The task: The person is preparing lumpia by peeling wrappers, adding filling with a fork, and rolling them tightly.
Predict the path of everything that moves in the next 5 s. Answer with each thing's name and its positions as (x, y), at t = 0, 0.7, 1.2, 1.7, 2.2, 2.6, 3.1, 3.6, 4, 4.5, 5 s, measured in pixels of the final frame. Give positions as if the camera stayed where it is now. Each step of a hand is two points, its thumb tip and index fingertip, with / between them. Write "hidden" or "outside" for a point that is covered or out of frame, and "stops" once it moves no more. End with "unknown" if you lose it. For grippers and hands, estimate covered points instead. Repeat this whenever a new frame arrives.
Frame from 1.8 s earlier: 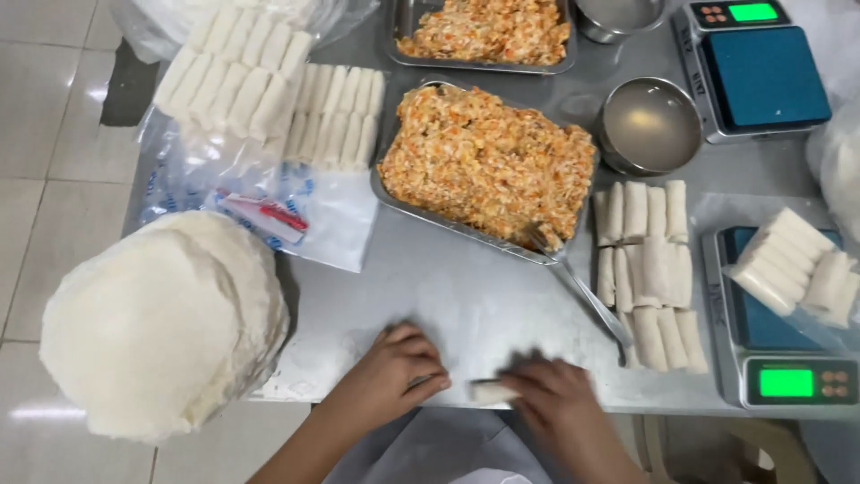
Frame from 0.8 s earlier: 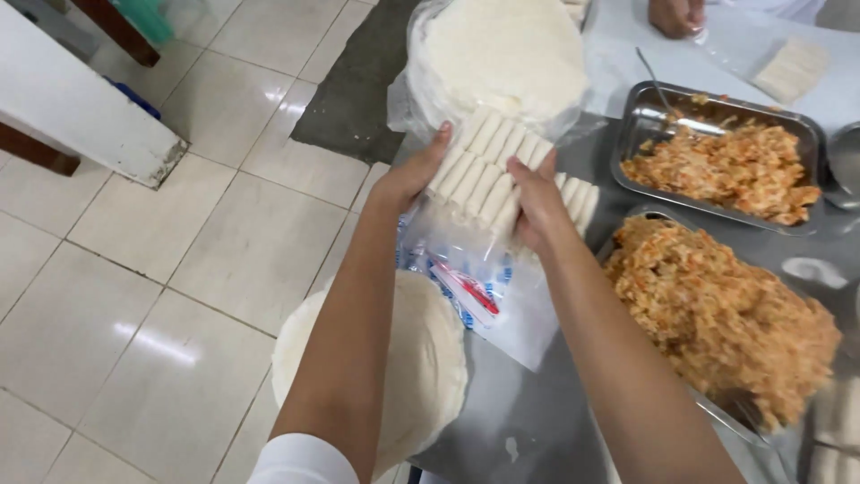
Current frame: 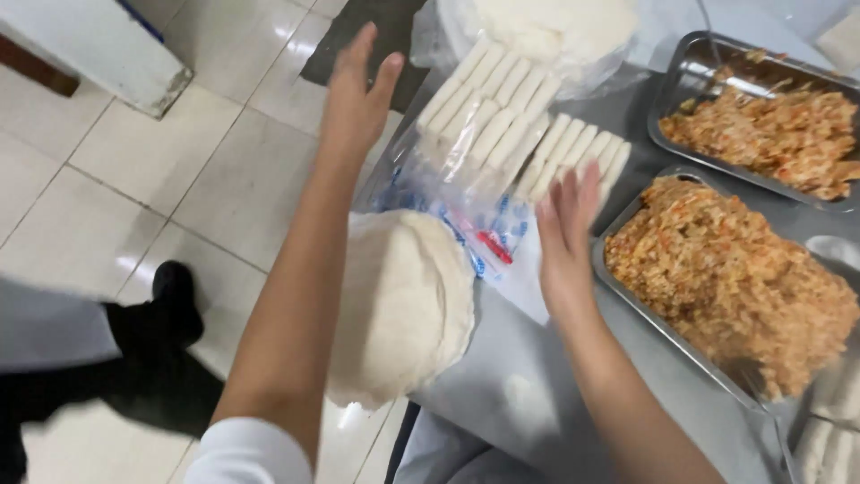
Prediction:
thin white lumpia wrapper: hidden (370, 317) (634, 426) (648, 427) (685, 474) (581, 414) (590, 403) (590, 405) (590, 405) (614, 420) (640, 468)
left hand: (398, 73)/(382, 48) (363, 316)/(368, 328) (581, 410)/(588, 379) (671, 483)/(681, 470) (690, 480)/(678, 474) outside outside/(636, 483) outside outside/(630, 459) (607, 459)/(631, 447) (642, 435)/(650, 413)
right hand: (546, 211)/(593, 175) outside/(588, 483) outside/(671, 467) outside outside outside/(638, 465) outside/(655, 449) outside/(660, 470) outside/(628, 482) (663, 479)/(652, 447) (693, 450)/(692, 434)

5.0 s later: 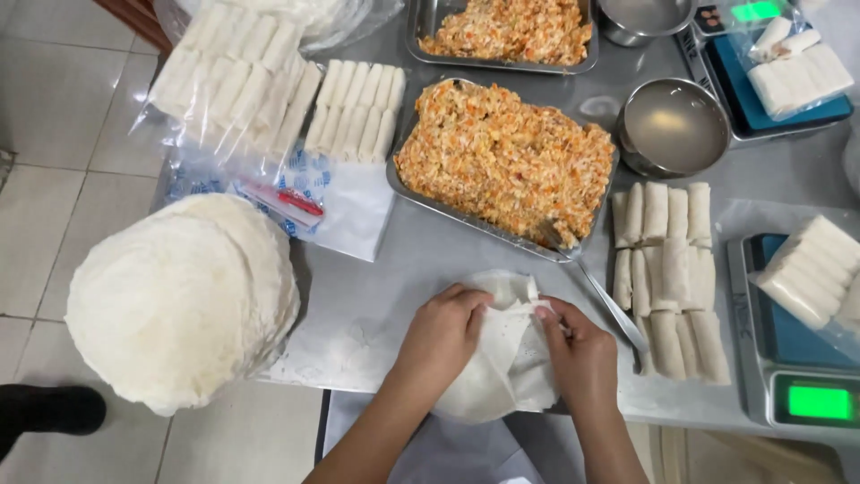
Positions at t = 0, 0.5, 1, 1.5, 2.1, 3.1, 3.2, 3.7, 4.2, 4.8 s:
metal fork: (595, 285) (595, 285) (595, 285) (595, 285) (595, 285) (595, 285) (595, 285) (595, 285) (595, 285) (606, 263)
thin white lumpia wrapper: (500, 347) (500, 367) (496, 350) (467, 338) (471, 354) (490, 335) (481, 337) (444, 334) (496, 417) (447, 299)
thin white lumpia wrapper: hidden hidden hidden hidden hidden hidden hidden (264, 323) (187, 303) (187, 303)
left hand: (488, 315)/(495, 294) (529, 339)/(530, 298) (455, 309)/(466, 301) (457, 274)/(451, 285) (499, 335)/(474, 289) (466, 299)/(469, 281) (444, 304)/(450, 286) (190, 285)/(193, 297) (466, 357)/(475, 334) (441, 261)/(442, 247)
right hand: (537, 312)/(539, 299) (524, 332)/(529, 310) (555, 306)/(540, 312) (532, 319)/(528, 313) (515, 307)/(509, 303) (539, 306)/(535, 292) (555, 312)/(550, 300) (529, 301)/(520, 303) (537, 384)/(512, 344) (638, 306)/(627, 272)

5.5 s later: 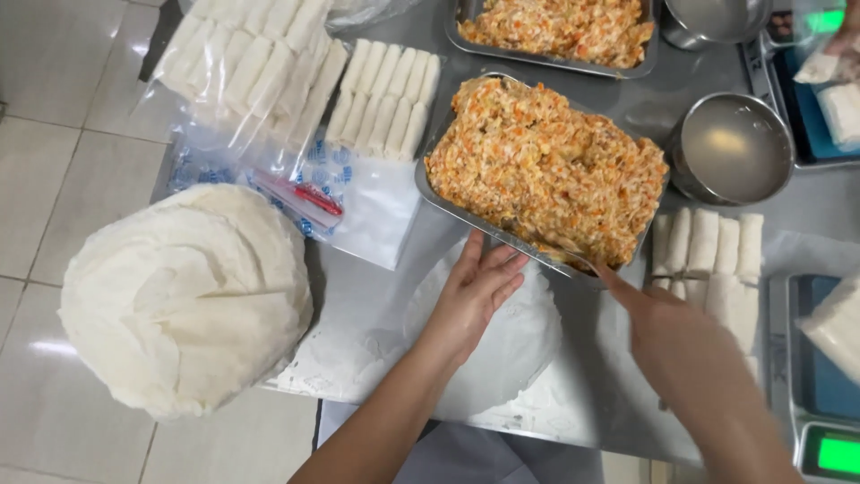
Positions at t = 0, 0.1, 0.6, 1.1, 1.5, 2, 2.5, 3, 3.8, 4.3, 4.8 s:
metal fork: (591, 266) (602, 250) (513, 351) (551, 375) (535, 289) (663, 338) (646, 322) stops
thin white lumpia wrapper: (494, 336) (494, 336) (494, 336) (475, 323) (473, 336) (488, 359) (467, 363) (487, 340) (491, 335) (472, 363) (468, 371)
left hand: (511, 260)/(474, 231) (510, 266)/(475, 230) (397, 358)/(409, 343) (467, 402)/(466, 393) (461, 401)/(458, 402) (475, 338)/(473, 339) (442, 388)/(445, 378) (443, 386)/(456, 378) (498, 397)/(511, 367) (456, 400)/(483, 385) (469, 425)/(475, 406)
right hand: (647, 318)/(607, 261) (654, 314)/(614, 261) (560, 394)/(531, 358) (600, 412)/(567, 386) (567, 341)/(542, 304) (585, 316)/(563, 299) (484, 396)/(479, 377) (458, 375)/(465, 323) (504, 397)/(535, 330) (661, 259)/(665, 233) (478, 386)/(471, 318)

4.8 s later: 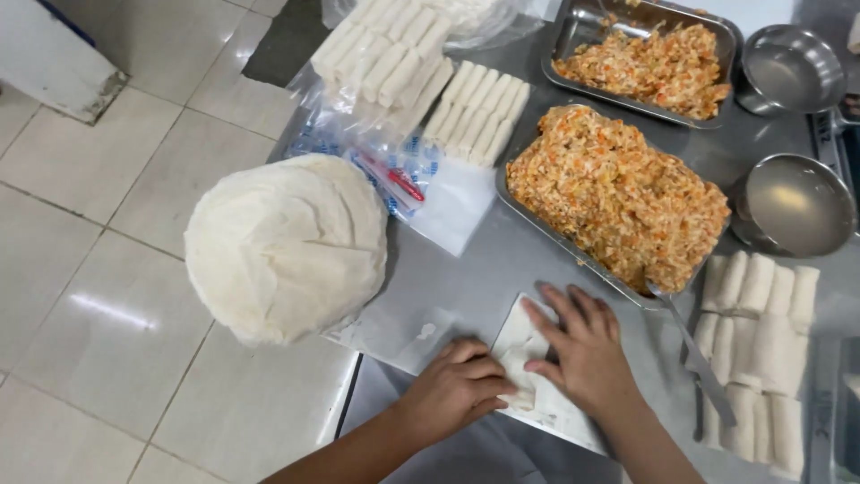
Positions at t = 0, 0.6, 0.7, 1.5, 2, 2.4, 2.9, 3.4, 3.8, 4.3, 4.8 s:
thin white lumpia wrapper: (520, 352) (525, 347) (526, 340) (544, 314) (530, 347) (751, 468) (784, 425) stops
thin white lumpia wrapper: (288, 251) (288, 251) (288, 251) (288, 251) (288, 251) (291, 243) (494, 340) (552, 328) (534, 347) (552, 352) (552, 352)
left hand: (508, 407)/(516, 391) (509, 380)/(500, 356) (512, 362)/(502, 346) (520, 321)/(530, 307) (522, 351)/(532, 333) (361, 285)/(366, 262) (419, 263)/(441, 251) (529, 366)/(515, 368) (582, 297)/(569, 267) (545, 277)/(541, 234) (550, 286)/(583, 257)
right hand: (518, 378)/(522, 314) (518, 380)/(520, 363) (520, 371)/(520, 353) (551, 334)/(547, 317) (535, 362)/(531, 333) outside/(743, 474) (766, 438)/(780, 428) (562, 374)/(562, 344) (619, 405)/(612, 376) (727, 433)/(725, 409) (688, 378)/(703, 338)

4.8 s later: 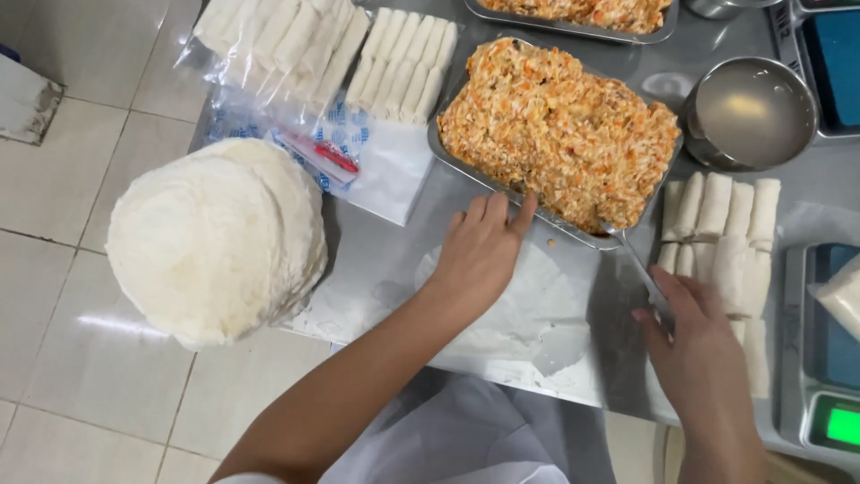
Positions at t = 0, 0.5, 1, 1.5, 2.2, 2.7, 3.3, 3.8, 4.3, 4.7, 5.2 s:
metal fork: (644, 276) (644, 276) (644, 276) (644, 276) (623, 226) (591, 283) (564, 358) (649, 283) stops
thin white lumpia wrapper: (511, 312) (560, 354) (527, 367) (534, 345) (500, 295) (500, 295) (496, 295) (492, 320) (500, 315) (486, 323) (484, 318)
left hand: (499, 246)/(528, 210) (518, 369)/(529, 352) (487, 426)/(489, 399) (507, 301)/(499, 292) (532, 238)/(510, 218) (484, 300)/(494, 279) (477, 363)/(465, 367) (477, 377)/(470, 371) (481, 313)/(479, 311) (475, 366)/(470, 363) (421, 354)/(439, 340)
right hand: (648, 317)/(659, 274) (526, 385)/(539, 316) (561, 331)/(569, 345) (608, 303)/(615, 268) (664, 288)/(633, 240) (636, 327)/(611, 288) (611, 390)/(586, 368) (660, 313)/(628, 276) (481, 359)/(468, 337) (486, 372)/(483, 357) (457, 356)/(449, 339)

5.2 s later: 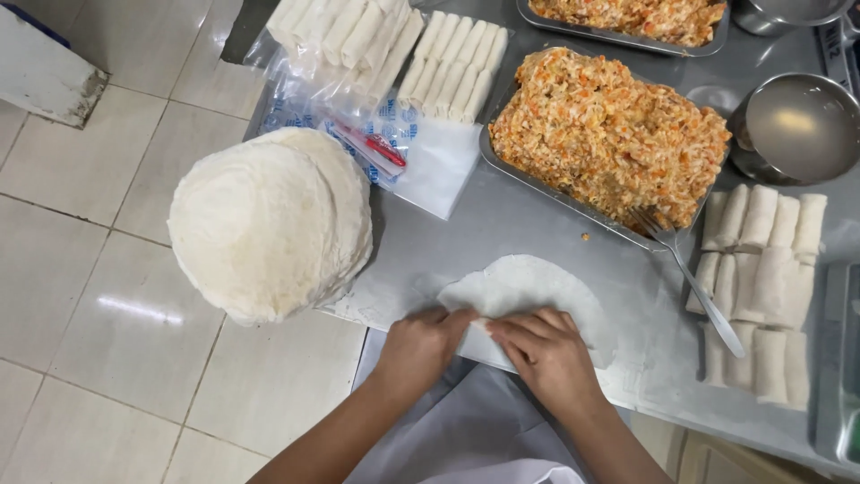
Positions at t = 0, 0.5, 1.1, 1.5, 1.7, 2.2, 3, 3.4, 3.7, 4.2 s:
thin white lumpia wrapper: (521, 304) (551, 307) (536, 301) (536, 302) (521, 310) (521, 315) (518, 304) (523, 305) (526, 298) (533, 282)
left hand: (456, 335)/(476, 322) (525, 335)/(550, 337) (543, 345)/(554, 327) (517, 332)/(543, 324) (512, 347)/(532, 339) (515, 354)/(531, 337) (515, 310)/(511, 301) (506, 307)/(511, 290) (510, 293)/(516, 281) (522, 275)/(524, 266)
right hand: (494, 338)/(487, 321) (579, 359)/(577, 348) (546, 353)/(597, 294) (741, 184)/(772, 168) (620, 308)/(628, 233) (539, 344)/(552, 283) (519, 330)/(518, 305) (537, 323)/(536, 305) (541, 315)/(537, 295) (545, 298)/(542, 273)

